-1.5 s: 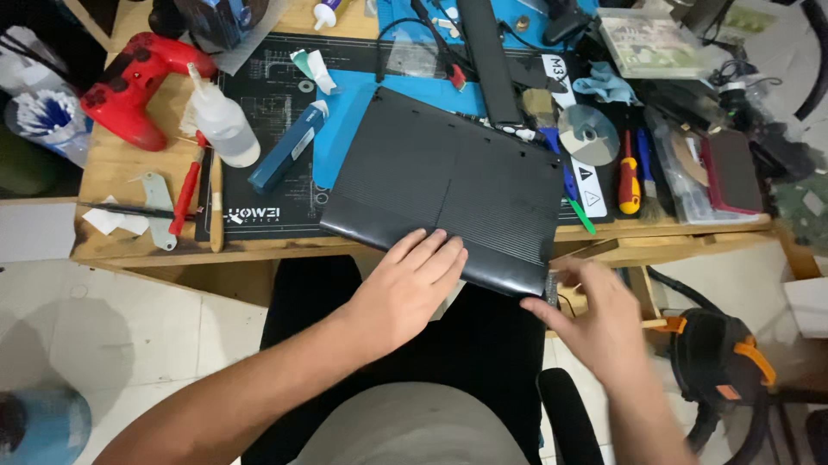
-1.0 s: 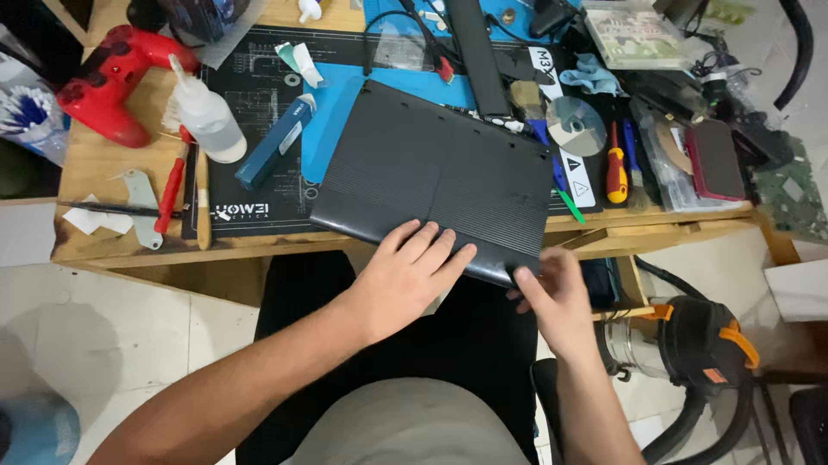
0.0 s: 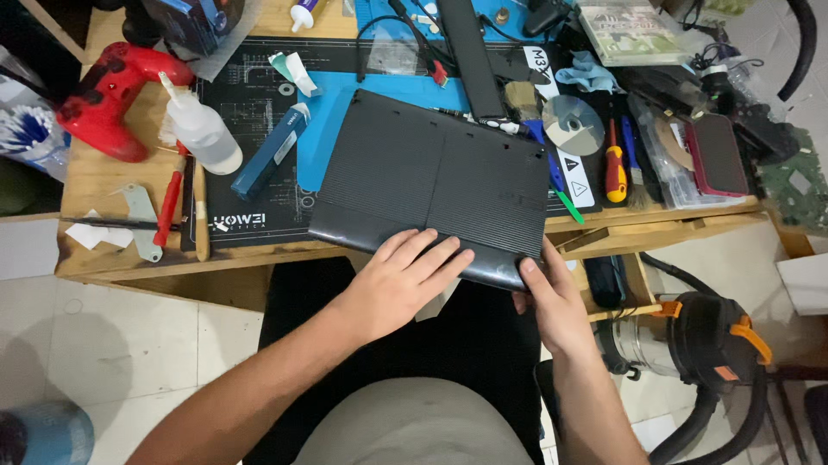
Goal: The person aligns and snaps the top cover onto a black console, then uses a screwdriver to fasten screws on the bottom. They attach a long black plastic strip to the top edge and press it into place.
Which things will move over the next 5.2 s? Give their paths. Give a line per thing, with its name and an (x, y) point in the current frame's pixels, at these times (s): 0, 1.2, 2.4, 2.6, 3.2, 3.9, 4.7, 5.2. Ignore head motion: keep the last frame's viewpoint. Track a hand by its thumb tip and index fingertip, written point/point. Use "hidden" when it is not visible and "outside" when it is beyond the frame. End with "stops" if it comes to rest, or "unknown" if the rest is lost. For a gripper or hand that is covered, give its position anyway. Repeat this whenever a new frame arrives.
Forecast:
left hand: (448, 277)/(468, 256) (410, 260)/(425, 240) (386, 251)/(401, 224) (344, 251)/(357, 226) (430, 289)/(449, 256) (460, 280)/(469, 255) (480, 289)/(499, 268) (450, 316)/(445, 296)
right hand: (525, 260)/(530, 228) (514, 259)/(513, 237) (512, 255)/(528, 227) (513, 257)/(529, 227) (526, 254)/(532, 231) (547, 271)/(541, 244) (508, 298)/(538, 262) (537, 283)/(532, 273)

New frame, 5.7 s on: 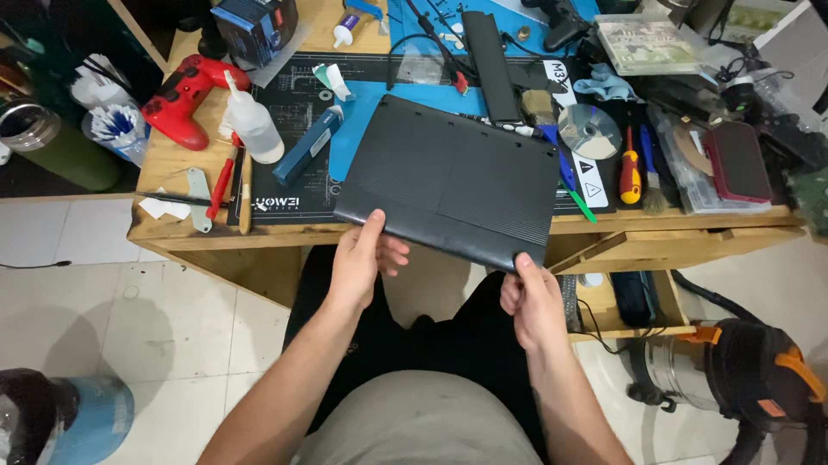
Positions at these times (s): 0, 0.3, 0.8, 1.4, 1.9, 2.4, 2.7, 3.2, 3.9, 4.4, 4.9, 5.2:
black game console: (450, 181) (460, 181) (463, 182) (464, 182) (462, 180) (463, 181) (462, 180) (462, 179) (463, 180) (425, 200) (423, 211) (431, 201)
left hand: (379, 214)/(399, 244) (399, 225)/(421, 249) (457, 237)/(460, 259) (455, 230)/(455, 260) (453, 233)/(451, 265) (438, 215)/(449, 257) (394, 212)/(420, 261) (376, 205)/(359, 241) (422, 261)/(436, 277) (447, 234)/(444, 232) (401, 244)/(401, 229) (377, 238)/(400, 235)
right hand: (523, 253)/(518, 284) (546, 237)/(532, 267) (483, 236)/(472, 268) (468, 236)/(458, 276) (462, 232)/(454, 273) (481, 221)/(461, 262) (485, 222)/(466, 266) (489, 223)/(468, 270) (610, 250)/(543, 261) (521, 280)/(509, 289) (529, 247)/(505, 251) (518, 251)/(505, 241)

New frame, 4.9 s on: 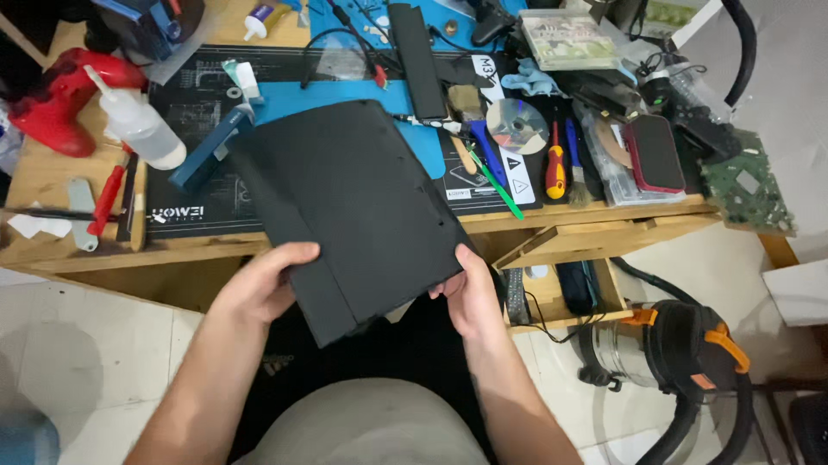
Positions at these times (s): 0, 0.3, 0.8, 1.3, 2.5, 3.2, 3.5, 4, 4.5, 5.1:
black game console: (352, 213) (361, 201) (340, 193) (346, 176) stops
black and white screwdriver: (444, 127) (444, 127) (444, 127) (445, 116) (449, 148) (457, 150) (475, 132) (503, 347) outside outside
tiny screw: hidden hidden hidden hidden hidden hidden hidden (403, 264) (406, 368) (368, 378)
left hand: (317, 251)/(323, 235) (291, 246)/(323, 241) (265, 307)/(298, 270) (274, 369)/(309, 326) outside outside outside/(397, 10) (392, 257)/(403, 268) (396, 361)/(407, 375) (367, 378)/(375, 378)
right hand: (458, 247)/(436, 252) (445, 251)/(435, 241) (420, 273)/(415, 265) (447, 140)/(450, 125) (467, 173)/(467, 193) (471, 178)/(466, 187) (484, 177)/(480, 157) (503, 332)/(496, 308) (527, 430)/(518, 402) (451, 462)/(460, 447)

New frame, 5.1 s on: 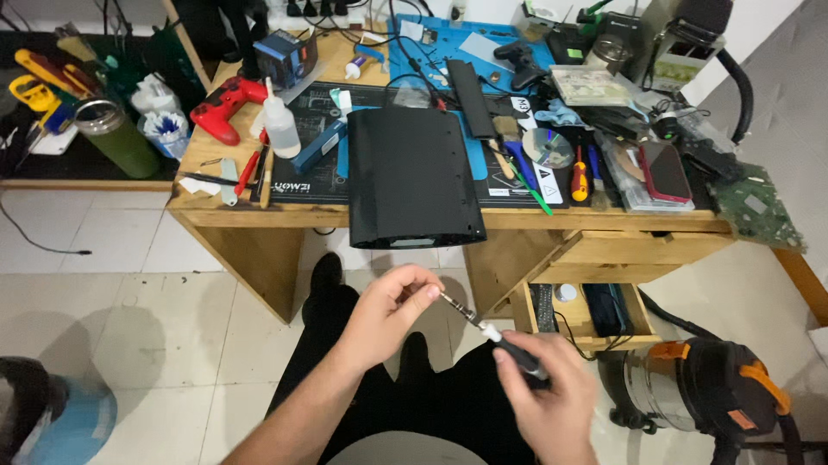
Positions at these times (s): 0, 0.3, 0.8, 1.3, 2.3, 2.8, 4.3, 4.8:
black and white screwdriver: (498, 338) (434, 344) (387, 313) (378, 307) (377, 301) stops
left hand: (437, 289)/(442, 293) (397, 292)/(406, 304) (375, 257)/(381, 268) (370, 250)/(378, 253) (370, 246)/(376, 248) (369, 247)/(376, 249) (373, 257)/(382, 256) (374, 257)/(376, 264)
right hand: (498, 352)/(505, 338) (444, 354)/(435, 346) (390, 312)/(382, 318) (380, 303)/(371, 307) (381, 298)/(370, 300) (381, 298)/(370, 301) (385, 284)/(374, 293) (380, 294)/(378, 306)

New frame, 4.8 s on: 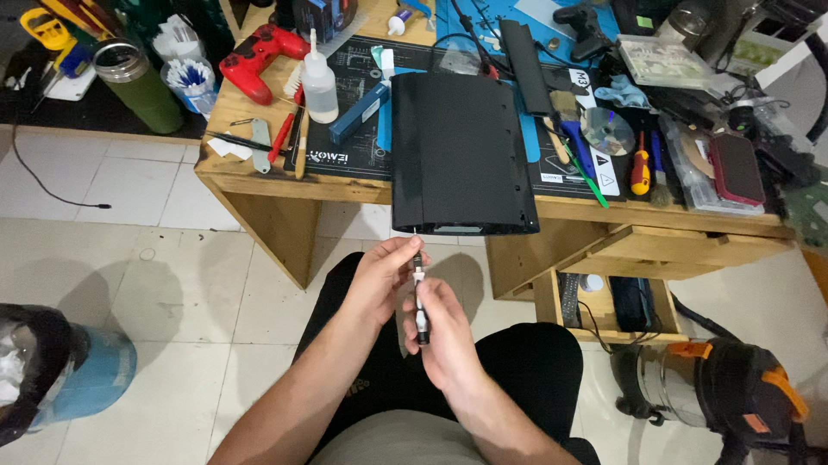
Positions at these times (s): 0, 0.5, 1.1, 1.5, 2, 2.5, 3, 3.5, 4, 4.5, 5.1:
black and white screwdriver: (419, 287) (417, 286) (420, 285) (417, 285) (418, 283) (419, 282) (416, 285) (415, 284) (414, 283) (447, 315) (502, 314)
left hand: (418, 241)/(419, 248) (425, 243)/(420, 258) (411, 237)/(429, 249) (420, 237)/(425, 246) (421, 237)/(423, 242) (421, 236)/(425, 251) (410, 240)/(426, 247) (409, 239)/(423, 245) (412, 238)/(421, 250) (417, 261)/(414, 271) (446, 414)/(461, 417)
right hand: (423, 282)/(419, 294) (418, 291)/(412, 309) (426, 282)/(408, 288) (422, 274)/(411, 283) (415, 280)/(415, 287) (406, 289)/(400, 281) (425, 273)/(401, 282) (418, 272)/(403, 284) (421, 275)/(404, 286) (444, 309)/(430, 324) (495, 313)/(482, 340)

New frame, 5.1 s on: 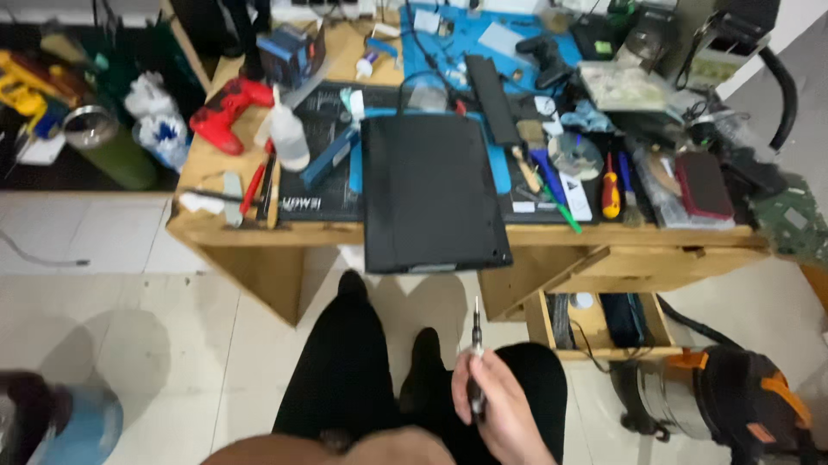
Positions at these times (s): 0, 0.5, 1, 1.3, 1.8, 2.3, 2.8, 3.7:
black game console: (432, 192) (432, 192) (432, 192) (429, 210) (438, 214) (440, 221) (440, 229) (408, 243)
black and white screwdriver: (476, 358) (560, 205) (509, 145) (515, 153) stops
right hand: (472, 353)/(462, 382) (556, 229)/(534, 262) (510, 180)/(512, 149) (506, 224)/(514, 232) (519, 235)/(520, 218) (533, 242)/(503, 238) (529, 246)/(522, 235) (506, 214)/(489, 214)

